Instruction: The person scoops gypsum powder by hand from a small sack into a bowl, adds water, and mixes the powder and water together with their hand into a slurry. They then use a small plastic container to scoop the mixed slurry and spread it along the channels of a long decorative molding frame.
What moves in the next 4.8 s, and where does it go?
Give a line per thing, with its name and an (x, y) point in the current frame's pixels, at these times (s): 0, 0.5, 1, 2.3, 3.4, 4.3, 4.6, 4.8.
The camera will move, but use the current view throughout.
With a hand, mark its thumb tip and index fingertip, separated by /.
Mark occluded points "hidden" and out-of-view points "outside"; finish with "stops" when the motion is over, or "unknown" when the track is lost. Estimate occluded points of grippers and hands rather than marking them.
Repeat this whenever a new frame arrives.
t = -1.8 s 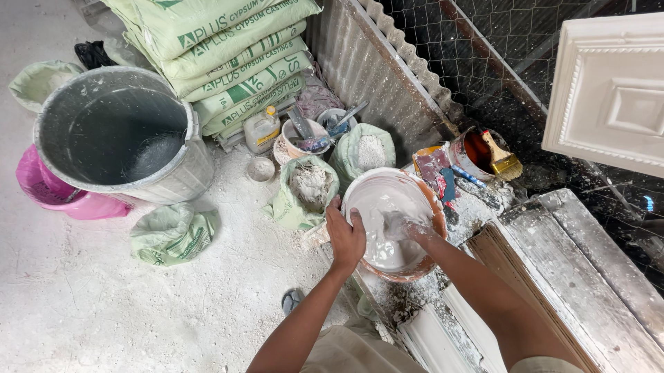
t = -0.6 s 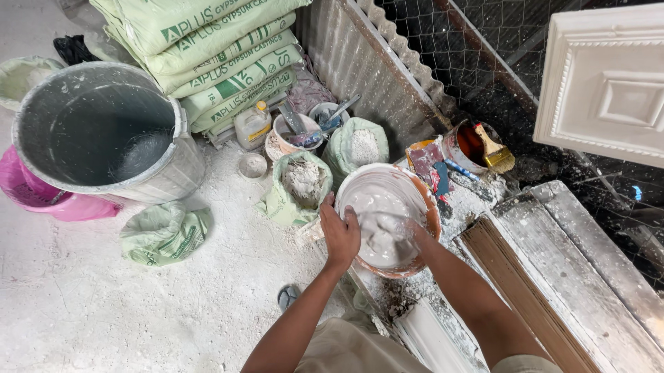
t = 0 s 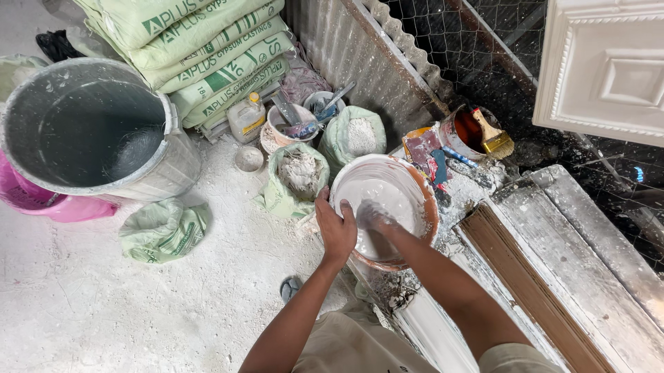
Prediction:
right hand: (356, 214)/(362, 213) (366, 204)/(366, 202) (350, 221)/(350, 216) (361, 206)/(365, 204) (350, 221)/(354, 223) (368, 223)/(368, 219) (360, 229)/(361, 226) (360, 235)/(361, 231)

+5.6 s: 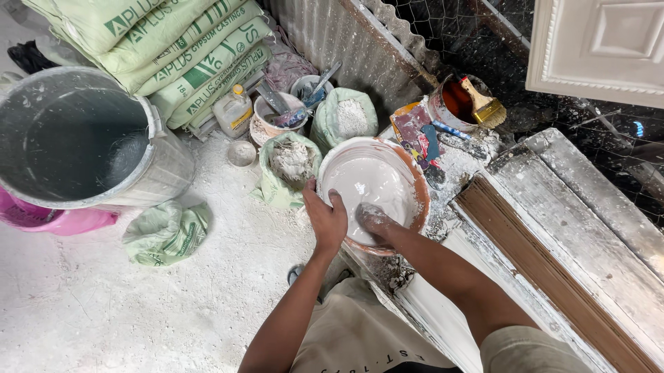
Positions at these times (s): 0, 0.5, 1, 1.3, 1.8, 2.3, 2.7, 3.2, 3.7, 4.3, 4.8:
orange plaster-coated mixing bucket: (372, 195) (366, 194) (362, 192) (362, 192) (358, 192) (358, 192) (360, 191) (362, 192) (363, 193) (365, 192) (371, 194)
left hand: (332, 192)/(312, 178) (321, 191)/(300, 178) (313, 191)/(293, 178) (312, 192)/(291, 179) (310, 191)/(290, 178) (310, 191)/(289, 178) (310, 190)/(290, 178) (311, 191)/(291, 180) (312, 191)/(291, 180) (315, 191)/(294, 181) (324, 198)/(305, 186)
right hand: (353, 220)/(358, 217) (341, 222)/(348, 219) (354, 212)/(357, 204) (364, 215)/(365, 206) (335, 209)/(335, 194) (341, 219)/(338, 202) (342, 218)/(336, 199) (338, 212)/(329, 190) (345, 216)/(329, 192) (353, 222)/(342, 197) (364, 238)/(350, 221)

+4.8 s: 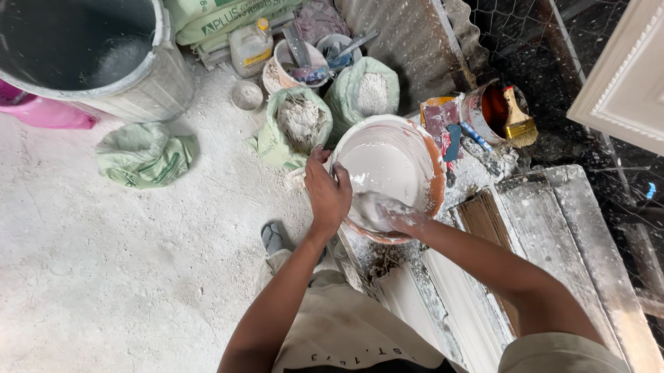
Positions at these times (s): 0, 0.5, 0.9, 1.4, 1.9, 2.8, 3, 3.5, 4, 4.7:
right hand: (361, 220)/(351, 198) (381, 187)/(380, 176) (357, 190)/(356, 183) (378, 194)/(378, 189) (370, 192)/(371, 188) (372, 176)/(374, 175) (351, 186)/(353, 185) (376, 185)/(377, 186) (372, 212)/(373, 213) (361, 206)/(360, 205)

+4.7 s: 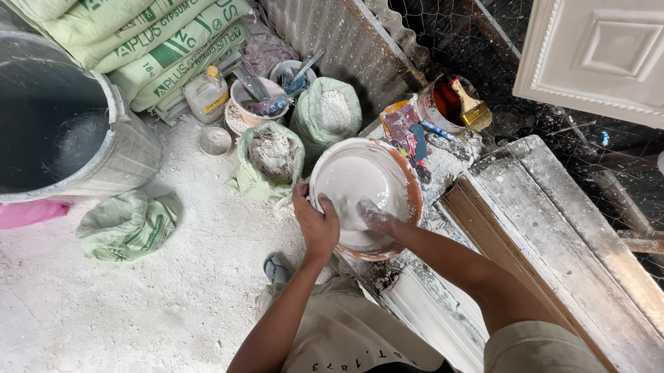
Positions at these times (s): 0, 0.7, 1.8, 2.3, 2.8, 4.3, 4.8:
right hand: (346, 222)/(346, 221) (348, 224)/(348, 223) (346, 190)/(346, 190) (351, 217)/(351, 217) (333, 221)/(335, 220) (328, 206)/(338, 202) (347, 192)/(355, 189)

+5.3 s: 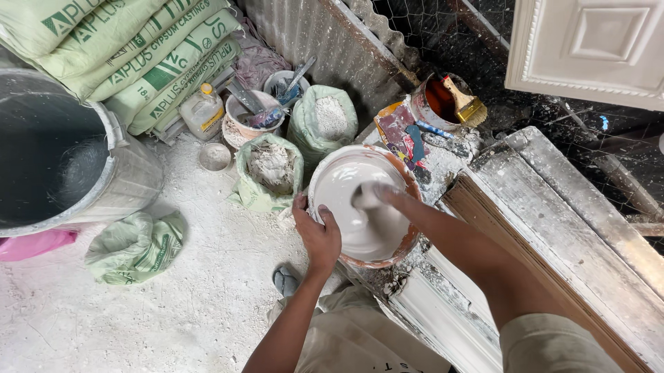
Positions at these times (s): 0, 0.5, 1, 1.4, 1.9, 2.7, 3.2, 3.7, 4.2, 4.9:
small plastic scoop with black handle: hidden hidden hidden hidden hidden (399, 165) (360, 159) (399, 166) (334, 186) (344, 196)
left hand: (322, 207)/(299, 194) (324, 211)/(301, 197) (322, 211)/(300, 199) (322, 207)/(300, 194) (316, 208)/(293, 194) (434, 242)/(434, 233) (356, 169)/(348, 168) (381, 182)/(373, 165) (330, 200)/(330, 176) (323, 200)/(320, 186)
right hand: (357, 205)/(363, 201) (355, 232)/(360, 229) (374, 206)/(378, 206) (337, 225)/(336, 228) (357, 194)/(360, 192) (430, 248)/(425, 249) (470, 307)/(464, 307) (457, 289)/(456, 289) (441, 274)/(439, 273) (448, 264)/(446, 263)

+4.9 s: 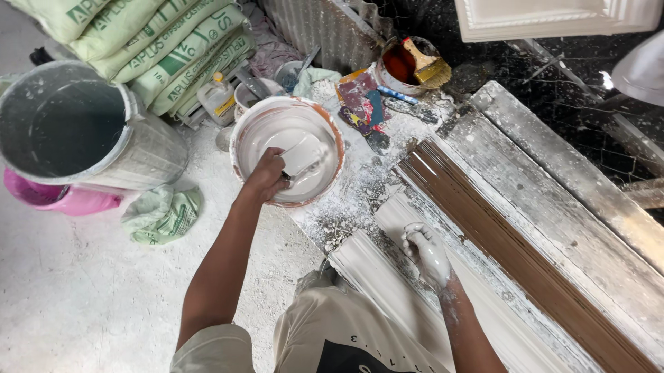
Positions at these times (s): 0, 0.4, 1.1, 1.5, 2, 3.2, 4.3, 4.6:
small plastic scoop with black handle: (301, 159) (326, 130) (426, 157) (420, 159) (467, 197) outside outside outside
left hand: (284, 162)/(286, 152) (303, 140)/(307, 125) (404, 155)/(405, 148) (402, 157)/(403, 146) (447, 187)/(452, 173) outside outside outside
right hand: (410, 234)/(408, 232) (439, 251)/(438, 249) (479, 314)/(479, 310) (476, 314)/(476, 309) (507, 352)/(506, 350) outside outside outside

